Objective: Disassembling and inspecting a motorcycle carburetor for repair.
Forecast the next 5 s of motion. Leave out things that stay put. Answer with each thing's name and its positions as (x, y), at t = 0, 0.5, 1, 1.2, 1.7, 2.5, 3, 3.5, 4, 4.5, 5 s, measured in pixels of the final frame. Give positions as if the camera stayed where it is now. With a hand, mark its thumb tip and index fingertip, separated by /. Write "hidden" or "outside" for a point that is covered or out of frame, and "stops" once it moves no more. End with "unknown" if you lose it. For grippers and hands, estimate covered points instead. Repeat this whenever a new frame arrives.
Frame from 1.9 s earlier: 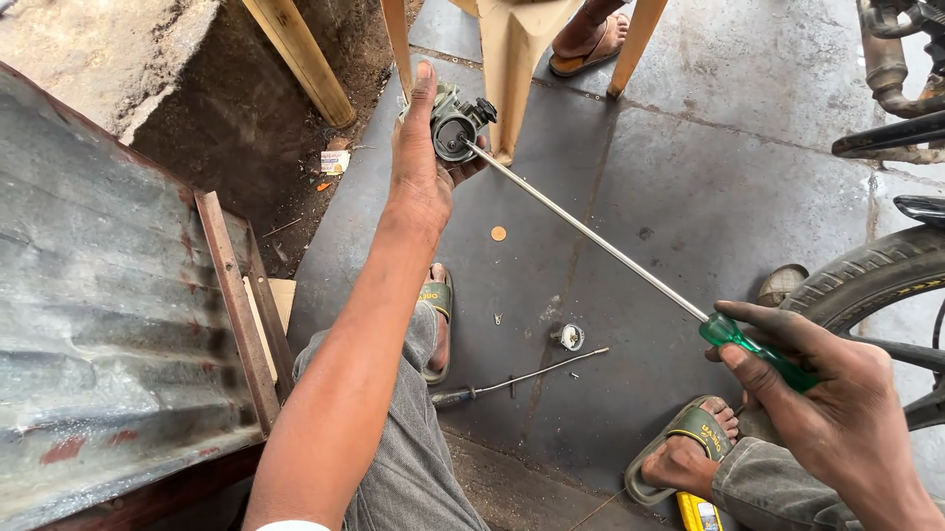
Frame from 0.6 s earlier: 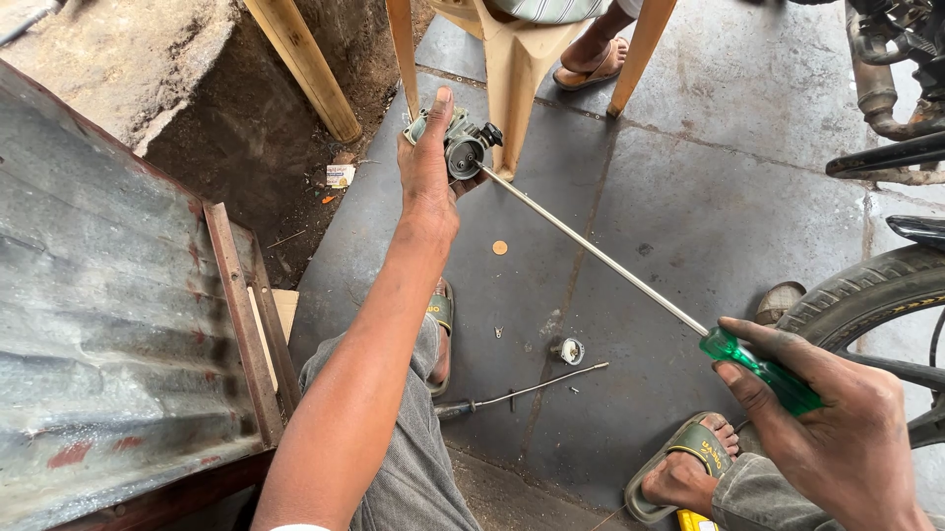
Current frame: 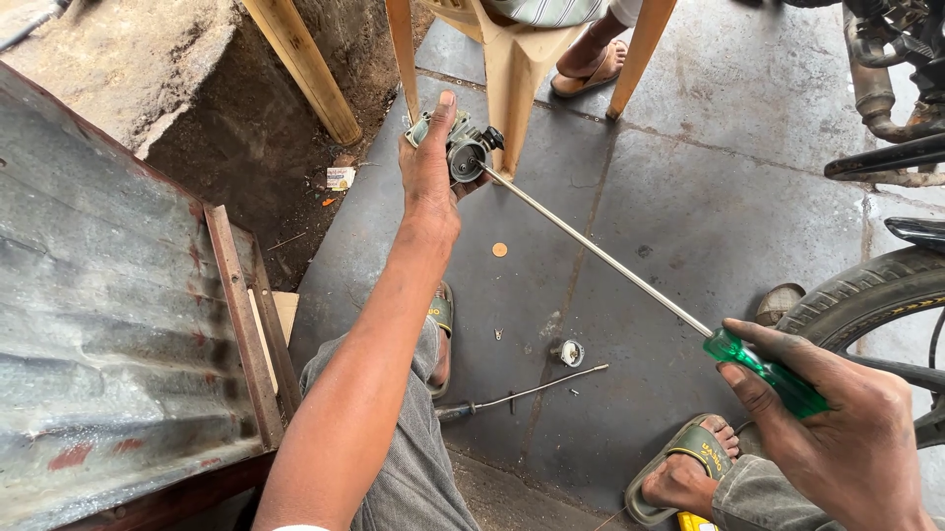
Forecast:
grey metal carburetor: (459, 148) (460, 147) (460, 150) (461, 150) (458, 146) (481, 155) (473, 166) (430, 167) (424, 166) (429, 154) (451, 149)
long green-handled screwdriver: (656, 295) (652, 294) (656, 296) (657, 297) (609, 314) (620, 328) (612, 338) (598, 314) (585, 300) (590, 320) (593, 312)
left hand: (452, 97)/(439, 119) (454, 99)/(437, 116) (454, 99)/(438, 117) (457, 102)/(438, 118) (456, 115)/(434, 127) (505, 137)/(476, 146) (492, 146)/(467, 151) (440, 149)/(422, 160) (441, 149)/(416, 159) (440, 135)/(422, 136) (427, 108)/(423, 116)
right hand: (728, 375)/(734, 328) (727, 376)/(731, 330) (728, 377)/(734, 329) (729, 377)/(736, 328) (670, 404)/(670, 364) (659, 424)/(673, 367) (675, 402)/(653, 374) (661, 388)/(655, 349) (666, 374)/(666, 342) (662, 385)/(647, 368) (656, 397)/(654, 363)

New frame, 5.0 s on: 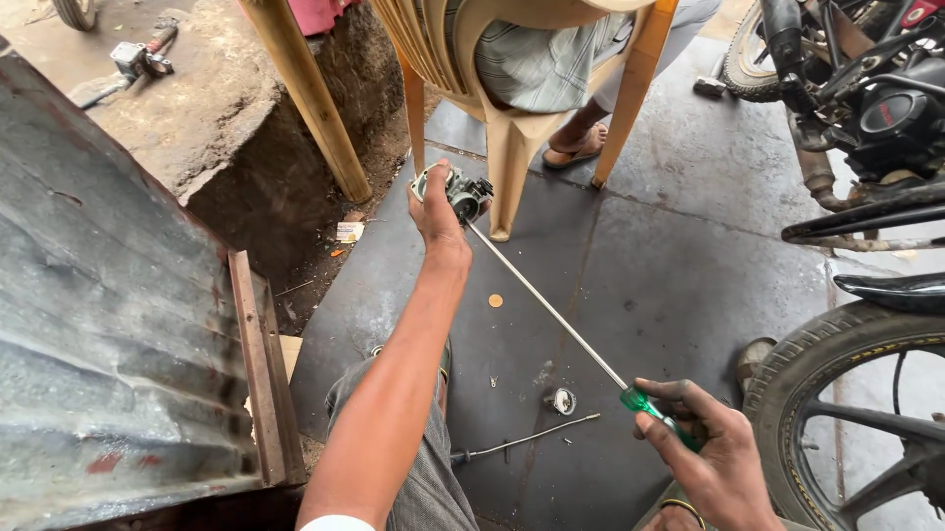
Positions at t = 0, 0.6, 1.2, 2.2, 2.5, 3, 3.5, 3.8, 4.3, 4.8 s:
grey metal carburetor: (459, 196) (460, 194) (464, 197) (429, 213) (405, 219) (408, 211) (421, 205) (430, 198) (470, 198) (496, 204)
long green-handled screwdriver: (583, 342) (586, 340) (587, 343) (561, 331) (569, 317) (575, 335) (595, 325) (609, 337) (633, 350) (635, 349)
left hand: (441, 161)/(436, 168) (445, 161)/(436, 167) (450, 163)/(441, 170) (423, 190)/(400, 202) (404, 191)/(382, 209) (416, 194)/(406, 205) (431, 186)/(414, 196) (444, 182)/(428, 190) (480, 179)/(464, 186) (515, 186)/(498, 196)
right hand: (641, 421)/(639, 391) (643, 423)/(644, 391) (640, 423)/(645, 391) (631, 380)/(625, 364) (633, 381)/(625, 327) (631, 391)/(622, 349) (661, 379)/(659, 350) (663, 400)/(661, 360) (703, 405)/(676, 384) (694, 420)/(695, 382)

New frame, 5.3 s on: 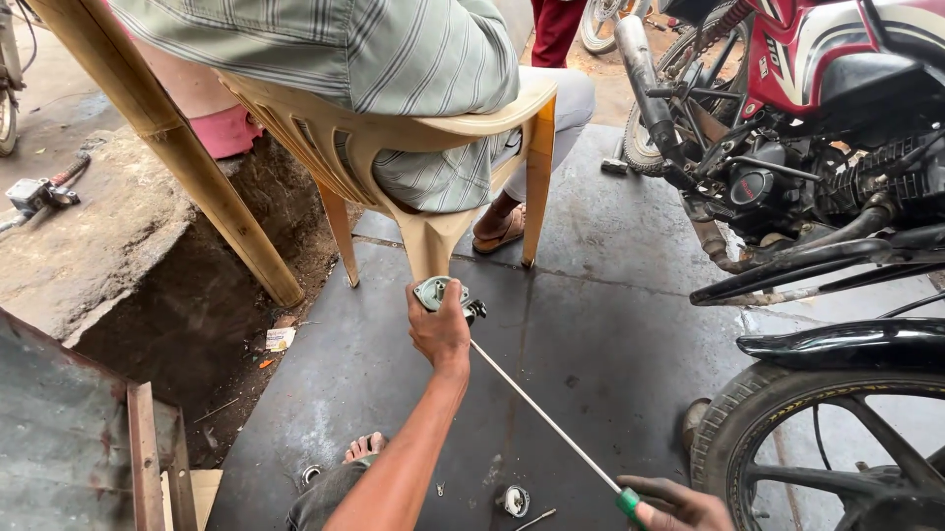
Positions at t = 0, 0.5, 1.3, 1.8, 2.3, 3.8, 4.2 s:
grey metal carburetor: (439, 296) (442, 297) (404, 293) (425, 314) (478, 332) (569, 404) (572, 395)
long green-handled screwdriver: (569, 441) (566, 448) (542, 427) (550, 433) (649, 522) (652, 498) (652, 498)
left hand: (454, 282)/(440, 286) (456, 282)/(443, 287) (419, 278)/(396, 283) (412, 285)/(408, 292) (464, 289)/(465, 297) (569, 343)/(581, 376) (562, 337)/(573, 370)
right hand: (638, 501)/(627, 484) (633, 498)/(613, 495) (597, 486)/(593, 462) (612, 484)/(594, 483) outside (565, 448)/(604, 412) (575, 442)/(608, 404)

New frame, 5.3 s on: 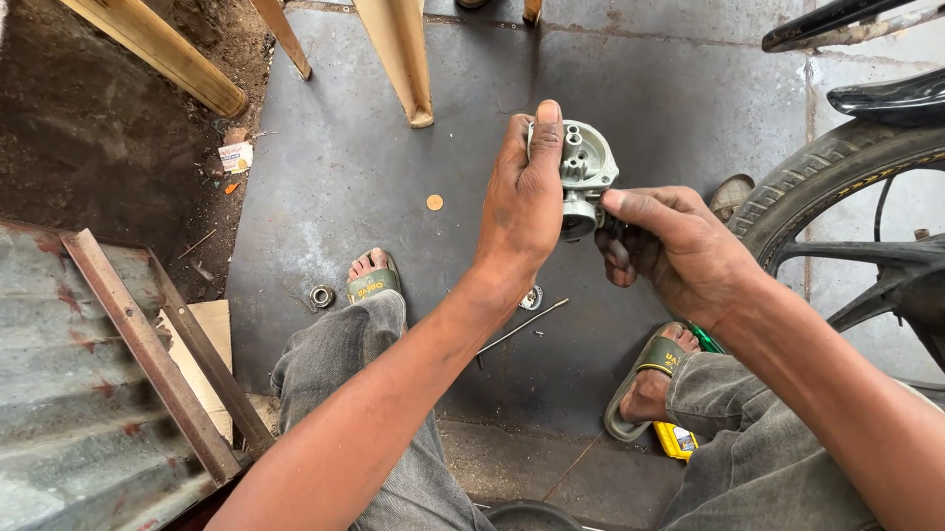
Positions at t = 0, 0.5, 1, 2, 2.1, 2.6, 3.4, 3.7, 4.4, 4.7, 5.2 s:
grey metal carburetor: (582, 178) (578, 189) (574, 195) (573, 150) (577, 153) (571, 158) (569, 141) (588, 195) (536, 191) (542, 190) (555, 198)
long green-handled screwdriver: (700, 336) (700, 336) (700, 336) (700, 336) (700, 336) (700, 336) (700, 336) (700, 336) (670, 283) (665, 273) (748, 277)
left hand: (546, 109)/(563, 161) (528, 98)/(602, 157) (539, 115)/(605, 166) (534, 82)/(548, 135) (533, 82)/(548, 130) (519, 84)/(547, 137) (517, 87)/(539, 135) (549, 124)/(565, 160) (496, 122)/(524, 172) (506, 121)/(532, 169) (520, 128)/(548, 178)
right hand: (614, 192)/(601, 223) (586, 243)/(613, 147) (609, 239)/(570, 137) (636, 160)/(608, 218) (631, 160)/(612, 219) (622, 194)/(632, 216) (628, 154)/(634, 217) (653, 156)/(624, 207) (670, 302)/(693, 294) (667, 276)/(672, 254) (718, 277)/(732, 258)

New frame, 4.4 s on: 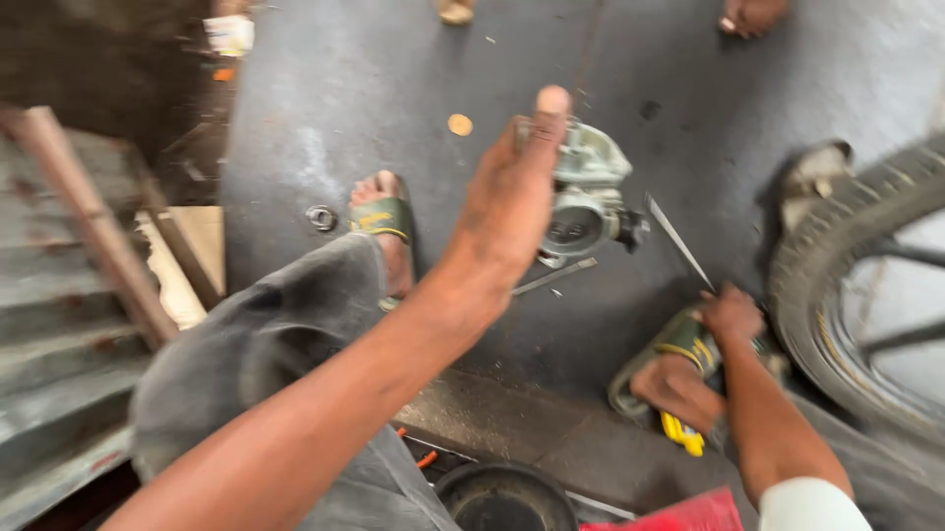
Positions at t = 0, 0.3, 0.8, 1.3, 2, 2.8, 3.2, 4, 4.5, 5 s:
grey metal carburetor: (583, 198) (590, 192) (604, 202) (578, 191) (590, 190) (604, 210) (598, 213) (593, 217) (586, 212) (597, 202)
long green-handled screwdriver: (704, 277) (705, 274) (845, 383) outside hidden hidden outside outside outside outside
left hand: (548, 105)/(572, 166) (561, 102)/(581, 159) (577, 112)/(599, 172) (547, 121)/(579, 178) (560, 130)/(577, 184) (590, 158)/(584, 189) (582, 173)/(586, 202) (576, 176)/(574, 203) (563, 170)/(565, 198) (564, 162)/(573, 195)
right hand: (698, 297)/(725, 291) (704, 274)/(714, 249) (784, 324)/(808, 305) outside outside outside outside outside outside outside

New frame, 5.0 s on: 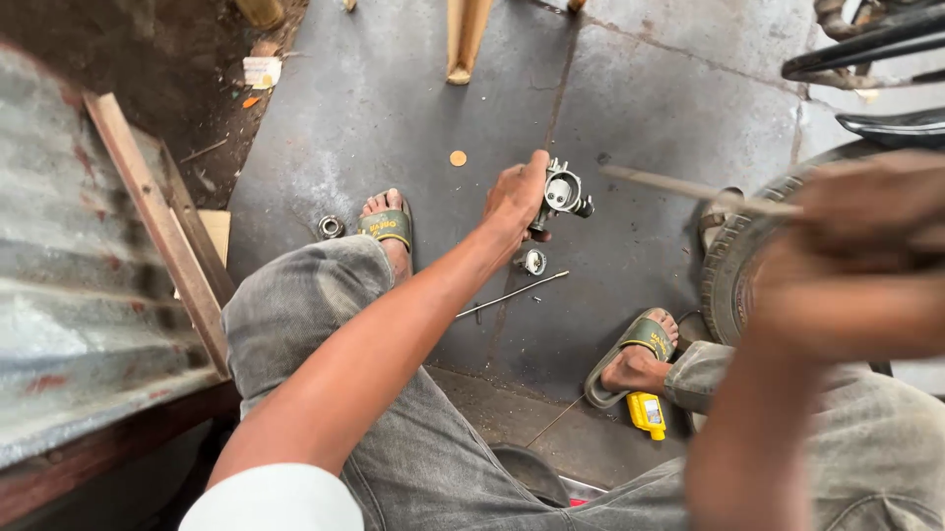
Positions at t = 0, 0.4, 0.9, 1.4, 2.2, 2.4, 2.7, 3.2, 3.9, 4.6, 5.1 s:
grey metal carburetor: (561, 192) (597, 189) (631, 186) (642, 199) (644, 169) (642, 174) (642, 177) (623, 177) (616, 179) (604, 185) (605, 188)
long green-handled screwdriver: (783, 211) (746, 191) (707, 253) (682, 290) (724, 220) (716, 227) (711, 230) (693, 234) (682, 235) (582, 373) (567, 375)
left hand: (538, 158)/(543, 190) (584, 143)/(599, 179) (626, 121)/(643, 157) (645, 138)/(656, 181) (640, 112)/(653, 142) (634, 117)/(645, 148) (631, 125)/(642, 153) (616, 123)/(632, 151) (610, 115)/(650, 139) (616, 114)/(632, 147) (621, 116)/(635, 151)
right hand: (859, 216)/(792, 213) (719, 157)/(704, 168) (649, 241)/(670, 209) (627, 261)/(681, 238) (680, 205)/(671, 238) (667, 214)/(663, 240) (657, 225)/(655, 240) (640, 226)/(635, 234) (620, 243)/(617, 235) (565, 313)/(592, 322) (575, 326)/(611, 316)

